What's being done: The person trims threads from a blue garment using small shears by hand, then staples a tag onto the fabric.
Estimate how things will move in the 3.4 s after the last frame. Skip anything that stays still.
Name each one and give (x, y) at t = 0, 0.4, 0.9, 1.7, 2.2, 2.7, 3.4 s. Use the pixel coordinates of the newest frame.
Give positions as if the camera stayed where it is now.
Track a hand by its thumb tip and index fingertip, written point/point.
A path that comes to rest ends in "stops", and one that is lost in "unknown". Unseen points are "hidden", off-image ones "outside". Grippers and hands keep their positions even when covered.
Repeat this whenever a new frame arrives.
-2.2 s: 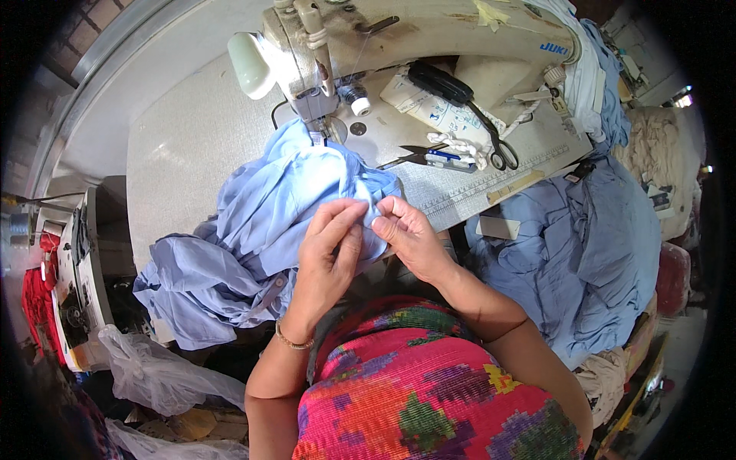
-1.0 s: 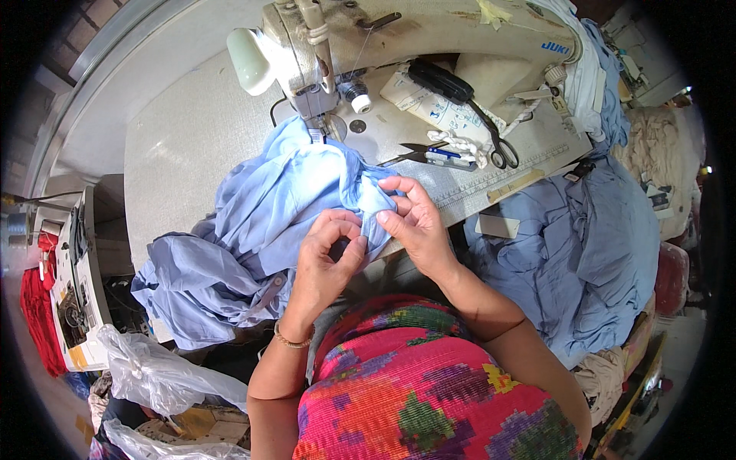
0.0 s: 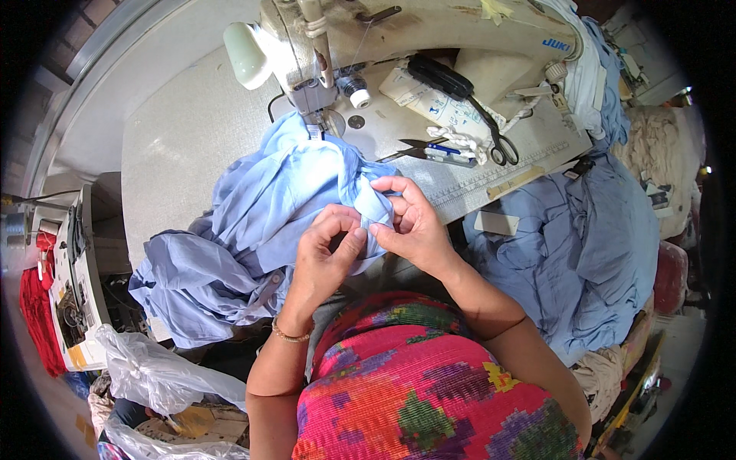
left hand: (362, 232)/(358, 237) (361, 231)/(357, 236) (357, 231)/(356, 234) (361, 234)/(352, 226) (358, 225)/(358, 213) (360, 220)/(361, 213) (348, 224)/(360, 220)
right hand: (374, 231)/(374, 186) (374, 229)/(372, 185) (373, 229)/(373, 185) (375, 227)/(374, 186) (376, 228)/(362, 192) (365, 228)/(358, 183) (371, 223)/(370, 172)

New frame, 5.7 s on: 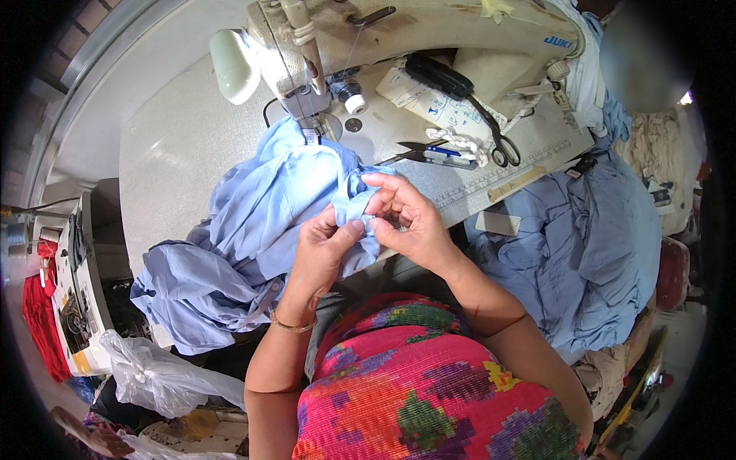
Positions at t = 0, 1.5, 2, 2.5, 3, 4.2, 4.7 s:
small blue-handled thread snips: (436, 154) (436, 154) (425, 159) (387, 215) (385, 212) (390, 218) (396, 205)
left hand: (359, 223)/(369, 210) (350, 211)/(354, 195) (352, 202)/(352, 188) (353, 205)/(356, 199) (352, 204)/(354, 197) (351, 204)/(354, 197) (359, 210)/(364, 208)
right hand: (373, 226)/(364, 180) (390, 192)/(377, 166) (425, 163)/(418, 148) (374, 228)/(370, 204) (373, 225)/(371, 211) (379, 230)/(378, 214) (390, 213)/(385, 193)

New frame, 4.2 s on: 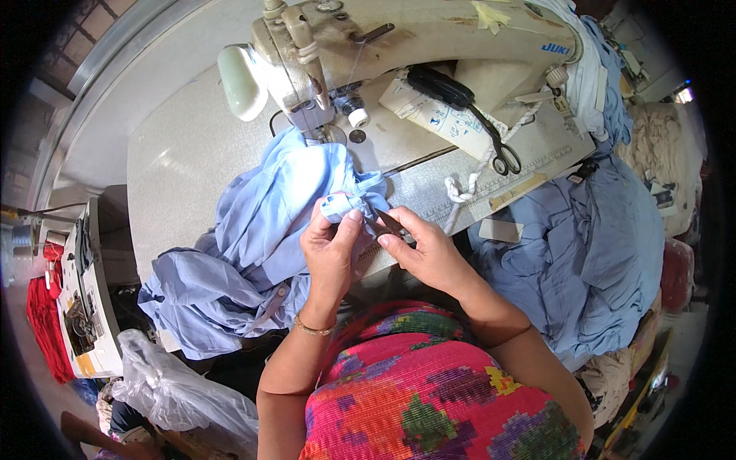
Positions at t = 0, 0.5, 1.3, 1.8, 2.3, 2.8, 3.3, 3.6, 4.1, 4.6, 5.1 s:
small blue-handled thread snips: (393, 227) (398, 214) stops
left hand: (355, 213)/(358, 207) (363, 219)/(368, 217) stops
right hand: (382, 239)/(382, 223) (393, 222)/(389, 203) (401, 222)/(396, 204) (398, 224)/(393, 207) (401, 224)/(392, 201) (399, 225)/(392, 205) (400, 224)/(396, 206) (402, 223)/(396, 205) (397, 225)/(389, 208) (393, 226)/(390, 211) (383, 224)/(384, 208)

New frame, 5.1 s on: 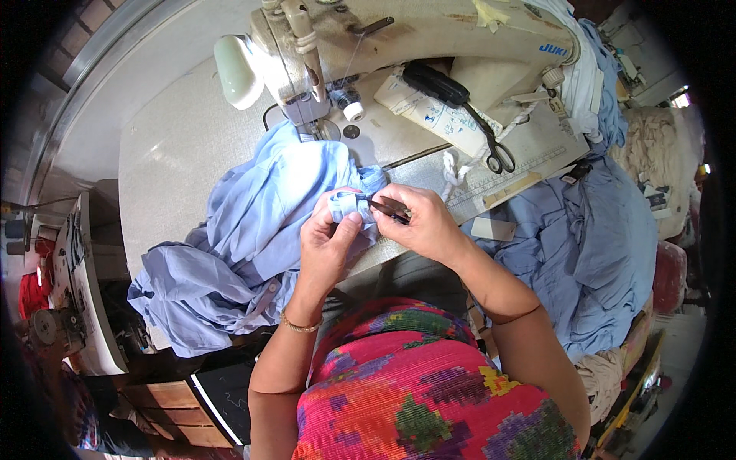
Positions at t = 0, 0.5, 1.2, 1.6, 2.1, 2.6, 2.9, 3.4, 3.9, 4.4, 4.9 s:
small blue-handled thread snips: (394, 210) (399, 199) (399, 199) (400, 201) (400, 202) (401, 204) (400, 203) (399, 221) (390, 224) (398, 218) (408, 219)
right hand: (376, 220)/(377, 204) (371, 210)/(370, 192) (374, 212)/(369, 191) (374, 214)/(369, 192) (374, 217)/(371, 195) (373, 218)/(371, 197) (373, 218)/(372, 199) (376, 225)/(377, 211) (378, 226)/(384, 214) (382, 218)/(387, 209) (387, 226)/(395, 224)

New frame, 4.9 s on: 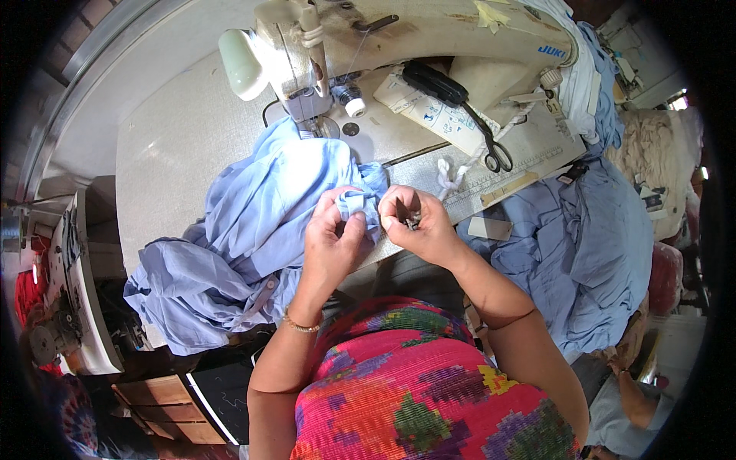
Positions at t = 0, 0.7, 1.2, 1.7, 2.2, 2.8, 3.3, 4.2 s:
light blue shirt: (261, 225) (261, 225) (261, 225) (259, 226) (258, 228) (261, 227) (261, 229) (232, 241)
small blue-handled thread snips: (408, 216) (391, 228) (393, 224) (399, 223) (403, 183) (406, 140) stops
left hand: (359, 218)/(365, 211) (358, 217)/(366, 208) (361, 216)/(366, 208) (363, 218)/(371, 217) (354, 217)/(365, 218) (341, 211)/(362, 213) (338, 221)/(351, 218) (217, 213)/(219, 187)
right hand: (386, 223)/(394, 222) (384, 219)/(377, 209) (382, 226)/(383, 209) (380, 231)/(387, 222) (388, 202)/(390, 188) (362, 243)/(378, 217) (370, 223)/(371, 217) (337, 273)/(316, 259)

